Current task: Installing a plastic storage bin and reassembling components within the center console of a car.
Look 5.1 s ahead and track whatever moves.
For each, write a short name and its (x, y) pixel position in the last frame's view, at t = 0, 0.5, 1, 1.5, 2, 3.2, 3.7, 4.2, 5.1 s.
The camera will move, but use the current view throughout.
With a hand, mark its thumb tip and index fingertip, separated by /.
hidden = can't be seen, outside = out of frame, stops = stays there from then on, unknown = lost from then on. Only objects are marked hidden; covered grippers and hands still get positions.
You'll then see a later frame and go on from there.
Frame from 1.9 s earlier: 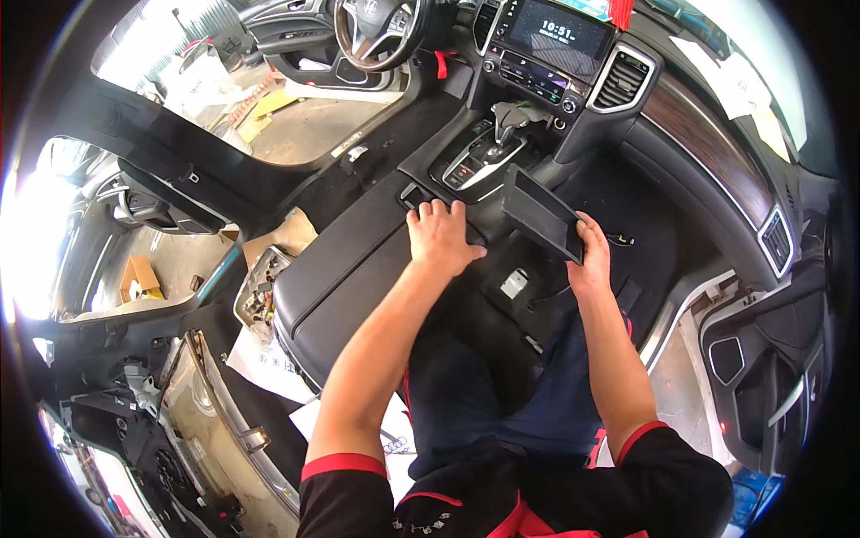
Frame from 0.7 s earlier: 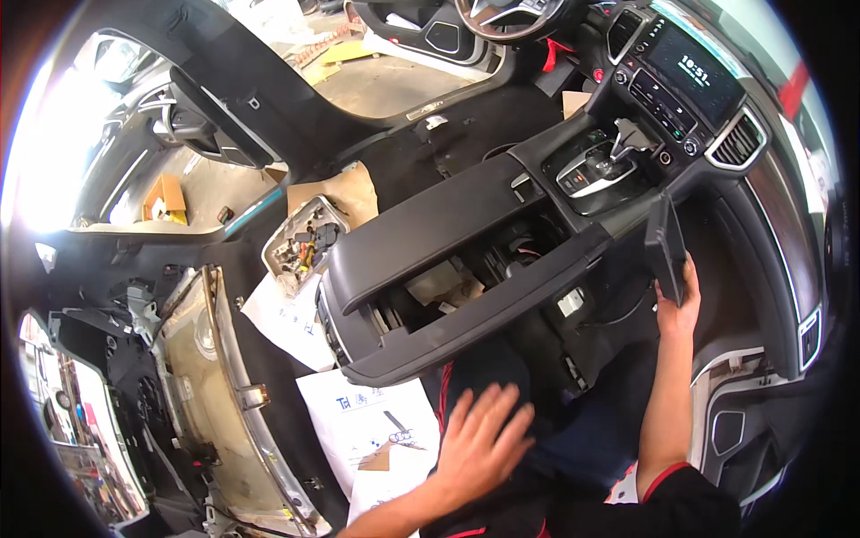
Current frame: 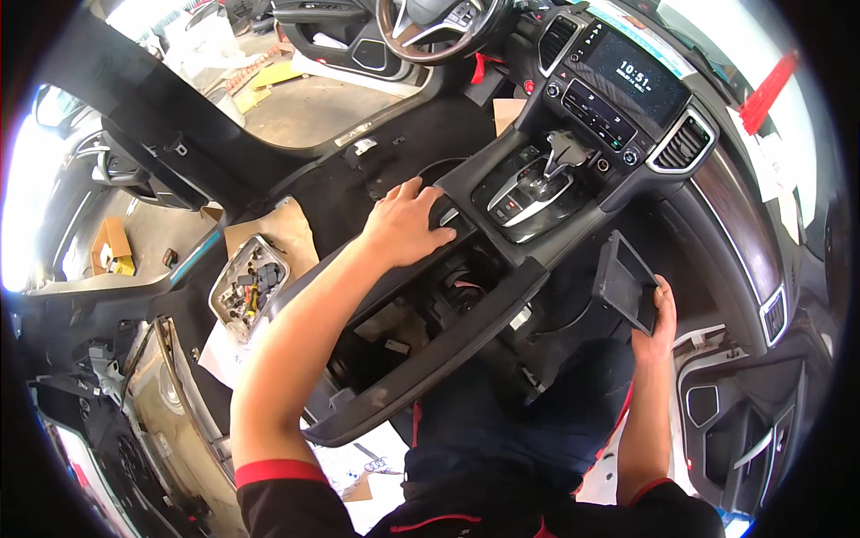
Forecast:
black plastic storage bin: (626, 282) (635, 258) (613, 227) (583, 208) (494, 242) (463, 253) (457, 266) (449, 264) (456, 261)
black padded armrest lid half: (383, 269) (392, 263) (350, 246) stops
left hand: (444, 232)/(437, 186) (435, 191)/(438, 178) (351, 235)/(347, 189) (224, 301)/(217, 289) (312, 367)/(305, 355) stops
right hand: (659, 291)/(655, 276) (662, 256)/(658, 244) (645, 210)/(638, 197) (621, 179)/(615, 164) (527, 195)/(520, 182) (499, 237)/(481, 224) (494, 268)/(487, 257) (502, 301)/(492, 286) (499, 307)/(491, 292)

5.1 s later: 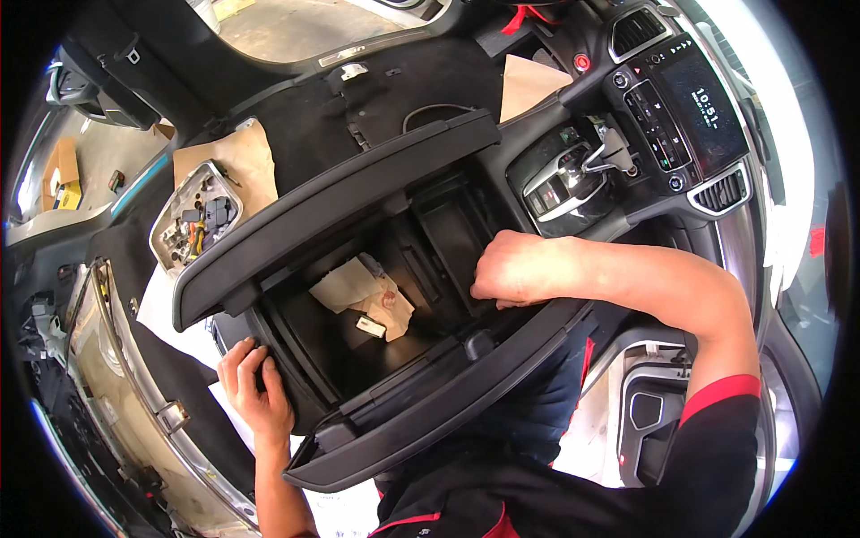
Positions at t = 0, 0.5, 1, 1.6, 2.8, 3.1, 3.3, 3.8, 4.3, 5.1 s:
black plastic storage bin: (460, 242) (461, 248) (531, 226) (456, 325) (365, 315) (362, 317) (359, 285) (342, 285) (347, 300) (345, 314)
right hand: (503, 306)/(497, 288) (525, 293)/(511, 281) (600, 243)/(580, 227) (586, 336)/(554, 332) (440, 285)/(423, 282) (439, 288)/(433, 287) (429, 304)/(415, 295) (384, 303)/(374, 292) (386, 307)/(382, 306) (394, 310)/(389, 303)

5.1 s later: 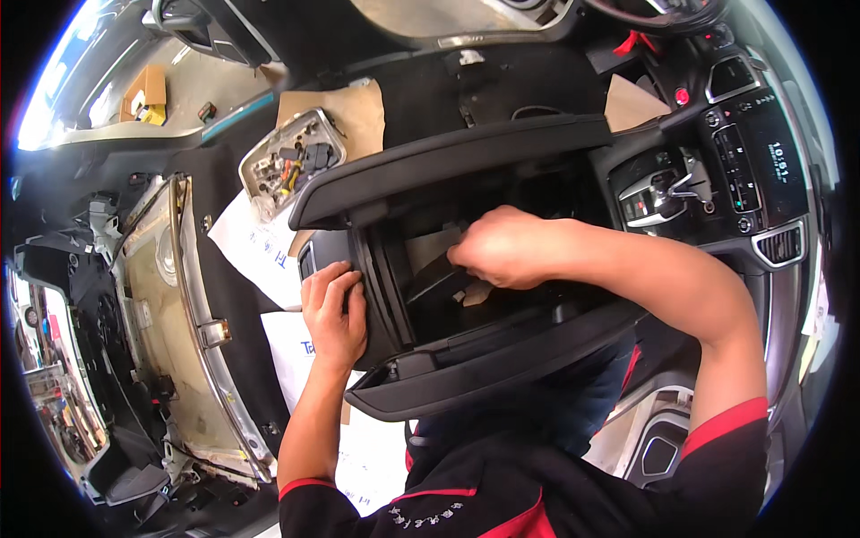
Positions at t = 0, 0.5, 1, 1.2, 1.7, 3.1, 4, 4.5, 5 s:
black plastic storage bin: (438, 266) (545, 226) hidden hidden hidden (510, 369) (574, 367) (555, 384) (515, 406)
left hand: (356, 288)/(356, 277) (371, 271)/(371, 265) (370, 259)/(363, 254) (374, 260)/(367, 255) (370, 263)/(364, 256) (402, 381)/(485, 326) (595, 389)/(597, 365) (578, 393)/(580, 379) (505, 363)/(510, 347)
right hand: (485, 272)/(480, 266) (602, 205)/(571, 184) (547, 239)/(547, 206) (560, 236)/(562, 202) (595, 217)/(572, 193) (467, 461)/(487, 444) (573, 401)/(586, 383) (561, 414)/(579, 398) (548, 452)/(541, 405)

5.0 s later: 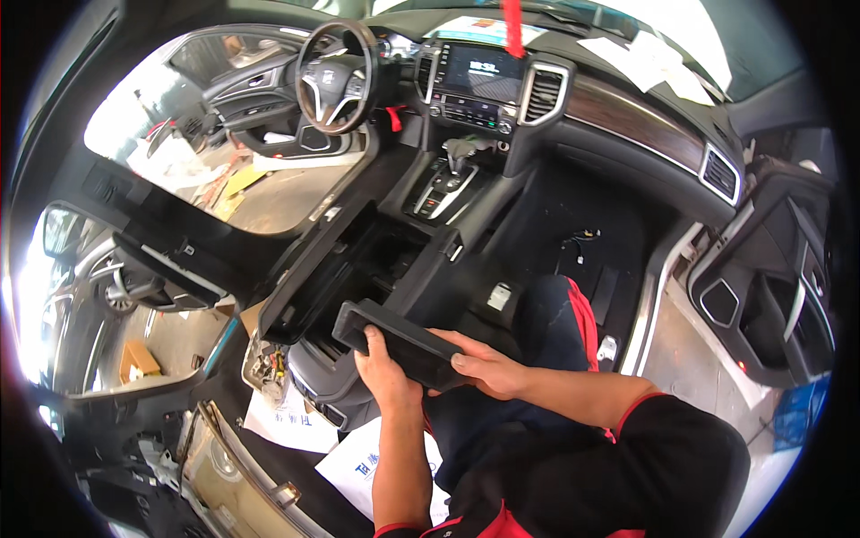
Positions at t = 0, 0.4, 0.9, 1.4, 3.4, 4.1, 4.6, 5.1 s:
black plastic storage bin: (400, 346) (399, 336) (420, 397) (439, 409) (480, 332) (472, 344) (479, 344) (453, 346)
black padded armrest lid half: (407, 296) (407, 296) (407, 296) (407, 296) (407, 296) (373, 321) (394, 305) (394, 305)
black padded armrest lid half: (316, 266) (316, 266) (316, 266) (316, 266) (316, 266) (316, 266) (344, 283) (345, 275)
left hand: (368, 324)/(376, 320) (400, 338)/(392, 323) (377, 371)/(415, 339) (386, 401)/(407, 362) (410, 368)/(392, 347) (349, 302)/(335, 287) (371, 324)/(344, 306) (376, 291)/(345, 274)
right hand: (450, 358)/(422, 337) (456, 342)/(432, 339) (443, 422)/(428, 420) (452, 437)/(442, 437) (481, 345)/(472, 348) (481, 354)/(471, 356) (488, 352)/(478, 354) (473, 358)/(464, 359)

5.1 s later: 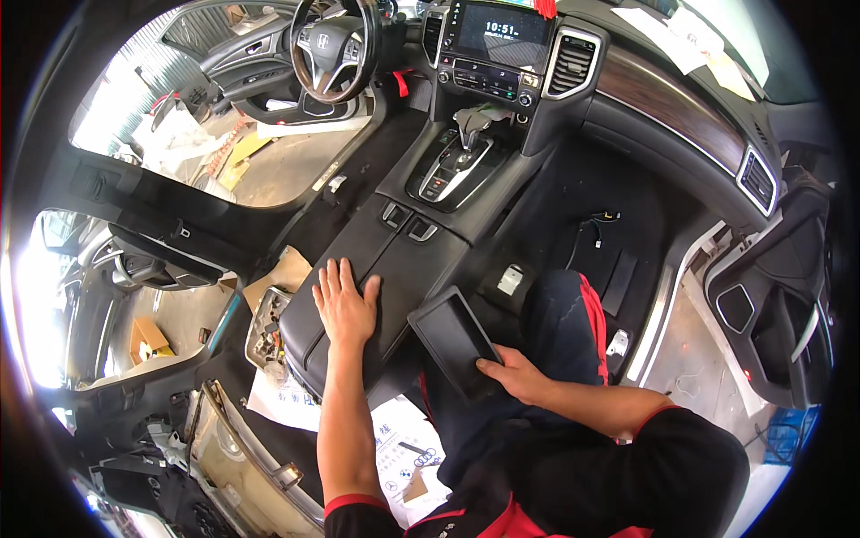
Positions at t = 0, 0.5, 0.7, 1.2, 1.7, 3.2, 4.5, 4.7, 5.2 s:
black plastic storage bin: (457, 344) (378, 269) (378, 269) (336, 275) (339, 282) stops
left hand: (374, 282)/(341, 262) (304, 278)/(301, 268) (323, 271)/(316, 261) (312, 299)/(302, 287) (302, 335)/(290, 324) (518, 358)/(526, 343) (503, 363)/(515, 343) stops
right hand: (477, 360)/(468, 360) (437, 290)/(438, 268) (447, 296)/(443, 273) (375, 309)/(375, 300) (443, 273)/(436, 258) (464, 127)/(469, 107) (513, 162)/(507, 159) (508, 151)/(507, 152) (507, 155)/(507, 154)

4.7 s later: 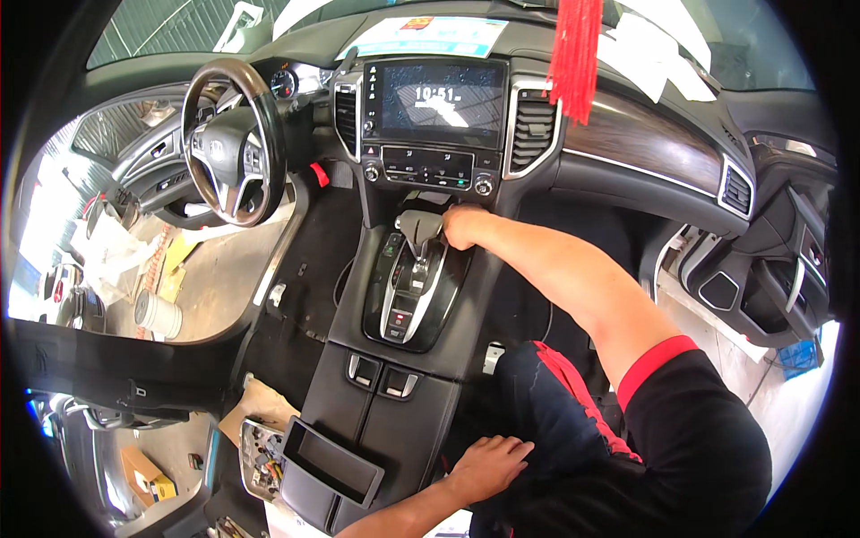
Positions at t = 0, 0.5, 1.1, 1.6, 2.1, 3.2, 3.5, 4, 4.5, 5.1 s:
right hand: (460, 234)/(458, 231) (460, 240)/(459, 236) (449, 294)/(434, 270) (467, 266)/(462, 251) (478, 223)/(471, 212) (465, 203)/(466, 191) (481, 221)/(476, 217) (470, 227)/(470, 224) (454, 224)/(466, 219) (478, 217)/(475, 214)

